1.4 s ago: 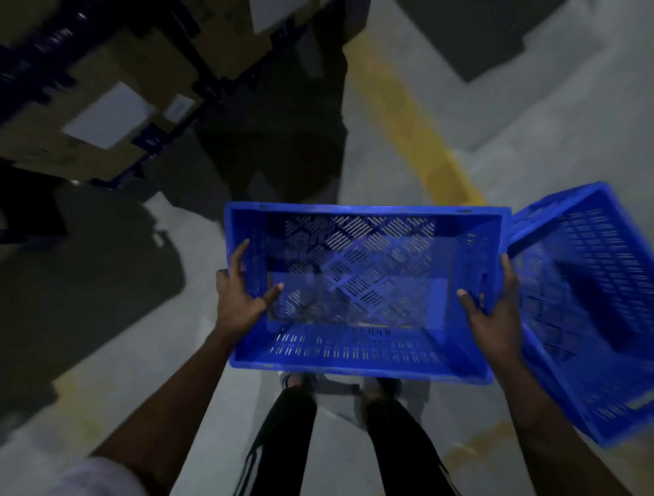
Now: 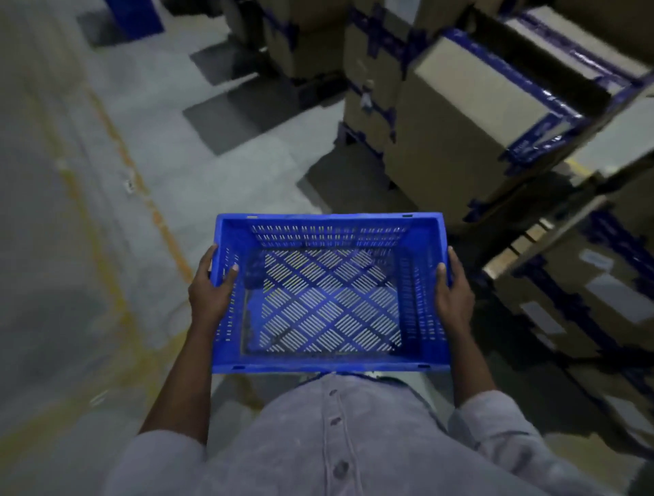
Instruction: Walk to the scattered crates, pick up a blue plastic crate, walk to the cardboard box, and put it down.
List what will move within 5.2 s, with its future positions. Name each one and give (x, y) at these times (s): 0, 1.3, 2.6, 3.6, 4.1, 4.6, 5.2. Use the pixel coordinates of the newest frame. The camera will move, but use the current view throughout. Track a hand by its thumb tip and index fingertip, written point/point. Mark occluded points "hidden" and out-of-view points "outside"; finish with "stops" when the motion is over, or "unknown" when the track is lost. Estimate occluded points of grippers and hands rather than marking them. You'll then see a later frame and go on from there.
blue plastic crate: (330, 294) (175, 81) outside outside outside outside outside
left hand: (234, 264)/(215, 245) (78, 101)/(67, 97) outside outside outside outside outside
right hand: (442, 260)/(451, 246) (224, 21)/(228, 15) outside outside outside outside outside

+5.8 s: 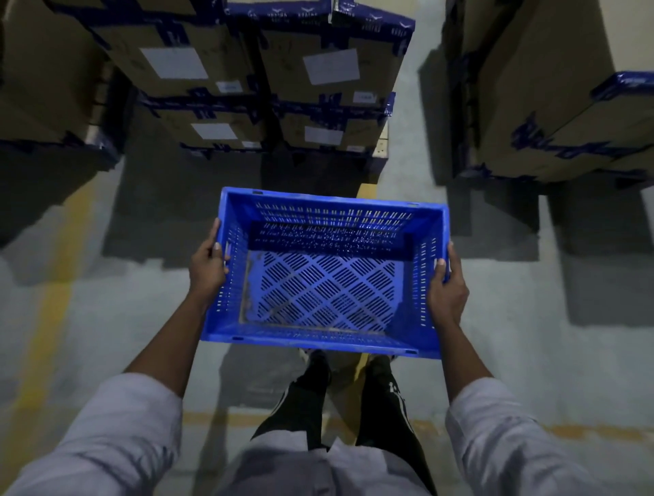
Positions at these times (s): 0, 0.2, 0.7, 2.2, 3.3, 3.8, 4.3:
blue plastic crate: (329, 273) (329, 270) (322, 274) (326, 262) stops
left hand: (213, 242)/(212, 218) (213, 241)/(213, 219) (213, 237)/(216, 214) (213, 284)/(202, 266) (237, 305)/(199, 275) (237, 310)/(200, 284) (240, 313)/(203, 285)
right hand: (445, 255)/(454, 240) (445, 250)/(453, 237) (437, 259)/(444, 244) (423, 284)/(445, 263) (398, 331)/(406, 331) (401, 331)/(411, 332) (408, 331)/(413, 331)

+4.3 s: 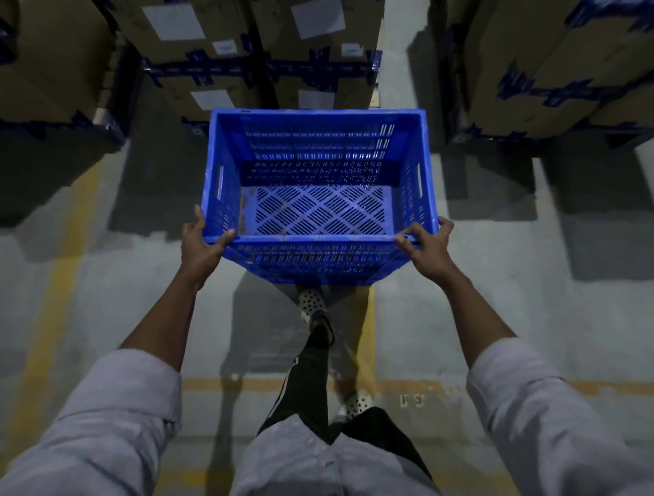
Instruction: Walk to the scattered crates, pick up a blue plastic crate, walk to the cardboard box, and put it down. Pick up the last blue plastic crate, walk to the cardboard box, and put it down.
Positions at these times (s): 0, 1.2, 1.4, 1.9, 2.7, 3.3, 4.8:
left hand: (237, 226)/(202, 203) (248, 199)/(207, 162) (245, 212)/(205, 163) (290, 188)/(263, 157) (622, 284)/(627, 289) outside outside
right hand: (399, 235)/(405, 236) (393, 197)/(429, 159) (404, 212)/(429, 163) (410, 193)/(444, 172) outside outside outside

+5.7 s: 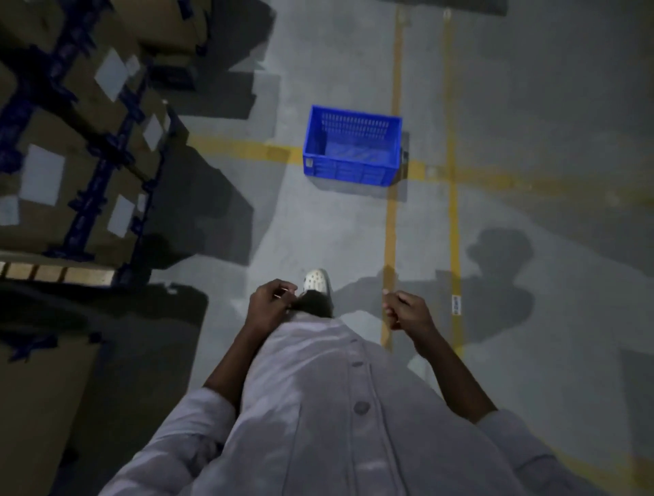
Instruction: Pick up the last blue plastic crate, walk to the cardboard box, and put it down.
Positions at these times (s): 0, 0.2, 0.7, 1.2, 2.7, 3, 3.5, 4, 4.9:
blue plastic crate: (353, 146) (353, 146) (353, 146) (353, 146) outside outside (559, 114) (593, 337) outside
left hand: (291, 291)/(295, 289) (289, 217)/(296, 214) (320, 158)/(321, 162) (323, 131)/(318, 135) outside outside (556, 14)/(557, 27) outside outside
right hand: (383, 290)/(388, 310) (394, 211)/(395, 228) (402, 142)/(399, 145) (385, 124)/(385, 128) outside/(513, 3) (570, 10)/(574, 26) outside/(650, 234) (563, 488)/outside outside

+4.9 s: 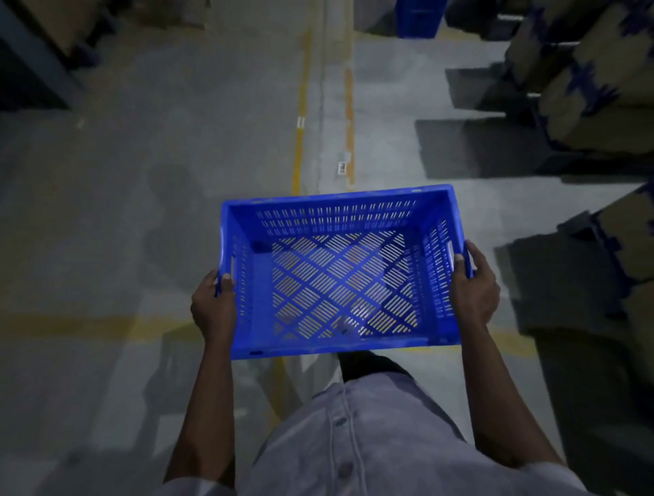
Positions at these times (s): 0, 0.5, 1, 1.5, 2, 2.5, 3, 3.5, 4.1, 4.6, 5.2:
blue plastic crate: (343, 273) (348, 139) (343, 45) outside outside outside outside outside outside outside outside
left hand: (223, 271)/(214, 270) (252, 145)/(242, 154) (266, 54)/(260, 63) (290, 2)/outside outside outside outside outside outside outside outside
right hand: (466, 251)/(473, 239) (445, 118)/(453, 113) (423, 26)/(432, 25) outside outside outside outside outside outside outside outside

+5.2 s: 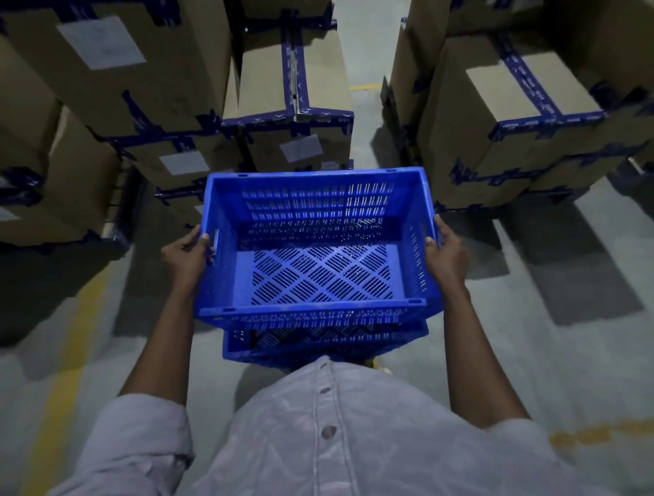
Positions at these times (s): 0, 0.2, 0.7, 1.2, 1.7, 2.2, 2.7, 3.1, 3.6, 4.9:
blue plastic crate: (319, 251) (316, 255) (319, 268) (319, 272) (318, 270) (320, 262) (322, 271) (322, 271) (321, 267) (321, 261)
left hand: (208, 234)/(199, 226) (206, 242)/(196, 234) (204, 258)/(193, 249) (203, 260)/(193, 250) (199, 258)/(190, 249) (199, 247)/(196, 247) (199, 257)/(186, 242) (209, 270)/(188, 244) (212, 258)/(185, 249) (228, 245)/(200, 206)
right hand: (430, 234)/(440, 212) (429, 234)/(438, 212) (434, 241)/(445, 219) (432, 247)/(442, 223) (424, 258)/(441, 226) (423, 256)/(441, 220) (420, 265)/(440, 225) (419, 265)/(442, 230) (415, 253)/(440, 231) (412, 219)/(429, 185)

